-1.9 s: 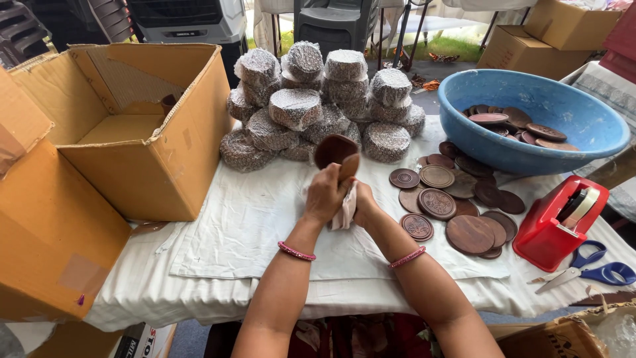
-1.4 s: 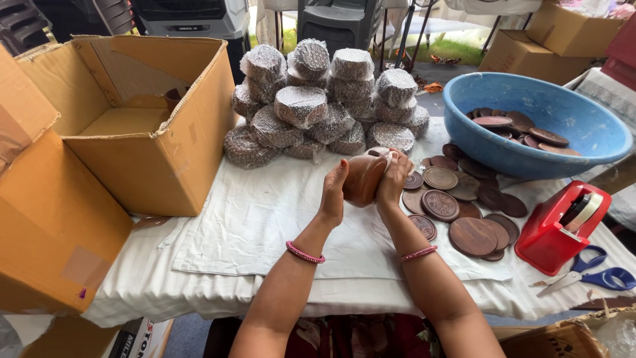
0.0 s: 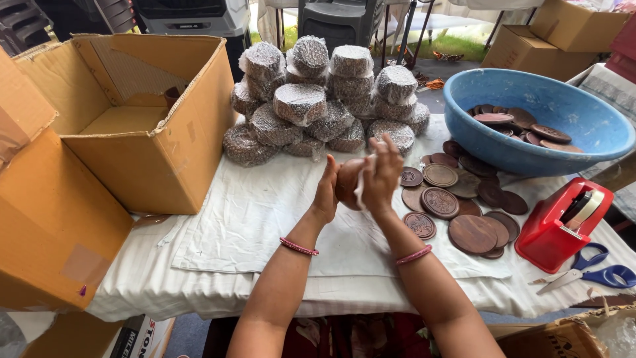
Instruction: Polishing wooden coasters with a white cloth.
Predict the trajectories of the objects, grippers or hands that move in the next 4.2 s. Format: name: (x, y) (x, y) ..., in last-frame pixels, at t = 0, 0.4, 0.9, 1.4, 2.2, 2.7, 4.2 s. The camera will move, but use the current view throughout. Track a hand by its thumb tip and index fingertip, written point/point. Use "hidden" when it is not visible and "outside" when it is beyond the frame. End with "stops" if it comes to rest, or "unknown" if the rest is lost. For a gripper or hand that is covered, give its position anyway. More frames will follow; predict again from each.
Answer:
round wooden coaster holder: (351, 183) (343, 180) (360, 188) (357, 180) (363, 187) (354, 186) (347, 187)
white polishing cloth: (366, 173) (367, 163) (377, 172) (369, 169) (375, 183) (360, 169) (350, 181)
left hand: (326, 158)/(354, 170) (324, 160)/(355, 159) (360, 176)/(366, 173) (367, 186)/(359, 188) (361, 176)/(347, 191) (347, 164)/(348, 180) (338, 160)/(343, 178)
right hand: (369, 156)/(372, 140) (338, 176)/(343, 162) (385, 153)/(389, 153) (373, 152)/(375, 157) (372, 158)/(360, 166) (363, 157)/(359, 157) (347, 166)/(352, 165)

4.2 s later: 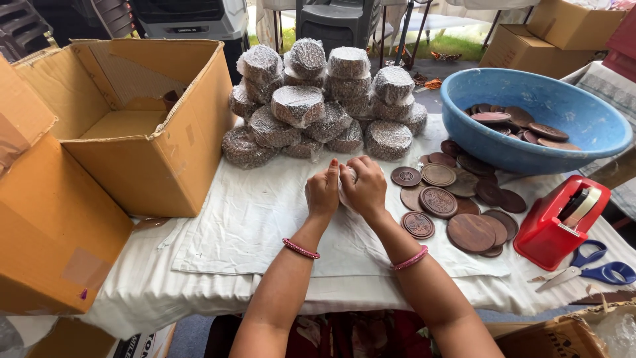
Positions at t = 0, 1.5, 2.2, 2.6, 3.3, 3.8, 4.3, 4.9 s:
round wooden coaster holder: (344, 187) (346, 186) (344, 191) (340, 191) (340, 194) (345, 193) (339, 185) (332, 166)
white polishing cloth: (347, 181) (370, 182) (357, 185) (359, 184) (356, 184) (352, 184) (363, 186) (354, 168)
left hand: (334, 160)/(339, 178) (307, 163)/(325, 184) (330, 163)/(326, 186) (315, 162)/(327, 181) (322, 167)/(322, 181) (338, 168)/(335, 176) (313, 162)/(325, 172) (304, 157)/(334, 151)
right hand: (343, 166)/(349, 165) (366, 155)/(352, 164) (351, 159)/(353, 174) (356, 158)/(351, 170) (355, 159)/(347, 172) (344, 165)/(348, 165) (375, 158)/(356, 167) (325, 176)/(338, 151)

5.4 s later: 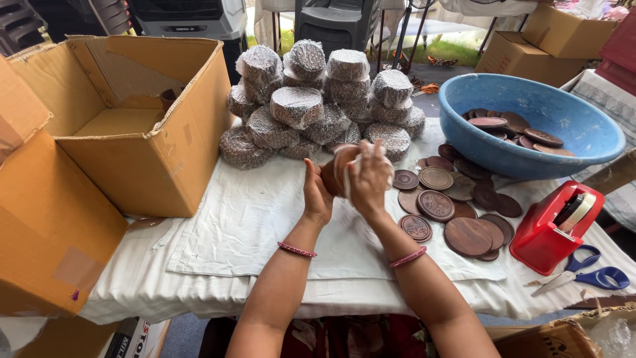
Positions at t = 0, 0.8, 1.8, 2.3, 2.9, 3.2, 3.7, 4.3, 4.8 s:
round wooden coaster holder: (341, 172) (338, 175) (331, 160) (341, 166) (359, 196) (348, 189) (348, 191) (337, 178) (338, 181)
white polishing cloth: (368, 169) (360, 165) (347, 166) (356, 180) (374, 177) (365, 163) (374, 165) (362, 169) (363, 180)
left hand: (303, 160)/(332, 165) (320, 162)/(344, 157) (291, 162)/(319, 161) (308, 162)/(329, 153) (347, 170)/(360, 185) (330, 164)/(355, 162) (333, 168)/(349, 186) (314, 161)/(345, 161) (309, 161)/(318, 171)
right hand: (352, 163)/(364, 141) (324, 185)/(328, 160) (317, 191)/(316, 165) (362, 164)/(373, 144) (379, 159)/(372, 154) (338, 180)/(340, 160) (349, 173)/(350, 160) (340, 176)/(345, 151) (370, 155)/(362, 162)

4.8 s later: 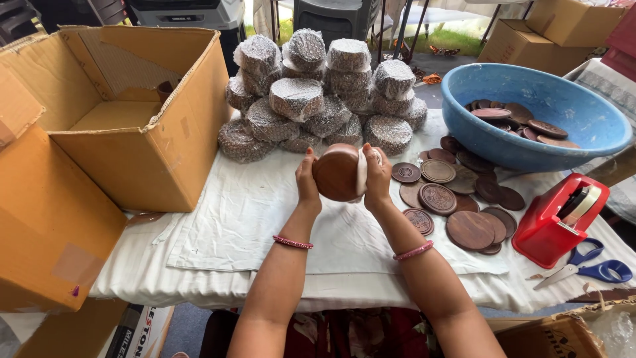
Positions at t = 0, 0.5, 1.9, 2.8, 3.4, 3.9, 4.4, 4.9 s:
white polishing cloth: (363, 172) (378, 152) hidden (351, 153) (347, 165) (348, 156) (346, 159) (338, 171)
left hand: (308, 153)/(317, 163) (336, 172)/(331, 151) (323, 155)/(326, 148) (346, 168)/(332, 152) (347, 167)/(336, 149) (337, 161)/(334, 148) (329, 156)/(333, 151) (334, 149)/(336, 150)
right hand: (370, 147)/(362, 154) (370, 150)/(386, 147) (331, 182)/(327, 176) (346, 173)/(341, 158) (349, 167)/(350, 156) (345, 168)/(345, 160) (335, 177)/(330, 166) (340, 177)/(339, 170)

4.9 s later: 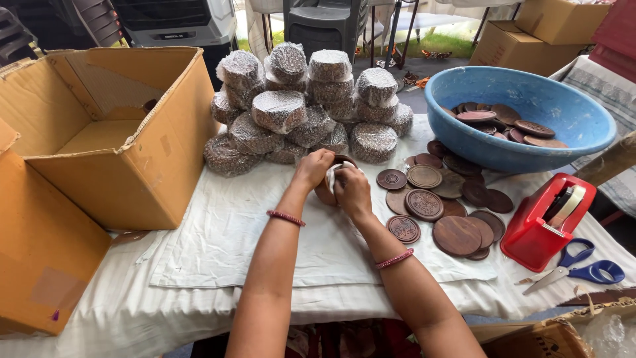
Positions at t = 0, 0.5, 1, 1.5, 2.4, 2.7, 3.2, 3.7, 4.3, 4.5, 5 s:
round wooden coaster holder: (335, 179) (335, 167) (329, 180) (333, 177) (327, 178) (330, 180) (325, 174) (326, 173) (324, 168) (320, 178) (332, 171)
white polishing cloth: (335, 175) (351, 160) (329, 179) (331, 184) (337, 154) (337, 160) (327, 167) (331, 172) (344, 163) (334, 157) (344, 162)
left hand: (330, 153)/(332, 154) (338, 170)/(321, 143) (319, 157)/(328, 155) (321, 156)/(328, 153) (309, 151)/(318, 156) (323, 157)/(331, 153) (303, 151)/(323, 152) (314, 161)/(318, 151) (324, 168)/(322, 145) (314, 157)/(313, 148) (329, 167)/(319, 149)
right hand: (337, 181)/(336, 173) (342, 173)/(345, 160) (332, 177)/(328, 171) (334, 179)/(340, 176) (329, 178)/(327, 169) (329, 180)/(324, 165) (320, 188)/(310, 175) (333, 179)/(337, 158) (333, 177)/(334, 153) (324, 182)/(315, 165) (339, 177)/(340, 163)

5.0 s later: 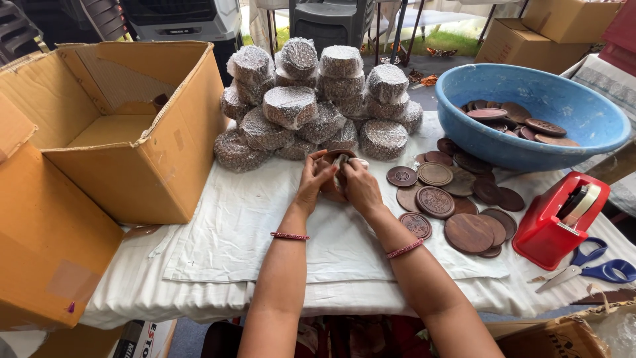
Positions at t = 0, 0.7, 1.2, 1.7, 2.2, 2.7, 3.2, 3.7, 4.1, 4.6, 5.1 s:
white polishing cloth: (349, 164) (338, 172) (359, 160) (344, 159) (354, 155) (365, 150) (365, 155) (351, 165) (351, 164) (344, 162) (340, 153)
left hand: (334, 168)/(324, 151) (318, 157)/(322, 155) (336, 166)/(326, 152) (338, 164)/(331, 151) (345, 171)/(332, 149) (334, 175)/(329, 150) (345, 182)/(338, 155) (334, 174)/(332, 150) (337, 174)/(333, 150) (329, 168)/(318, 151) (331, 169)/(319, 151)
right hand: (344, 179)/(344, 165) (334, 177)/(339, 160) (339, 174)/(345, 157) (337, 179)/(331, 162) (338, 184)/(348, 186) (352, 164)/(351, 144) (345, 168)/(337, 151) (351, 169)/(359, 153) (350, 171)/(356, 157) (355, 170)/(356, 137) (341, 173)/(329, 155)

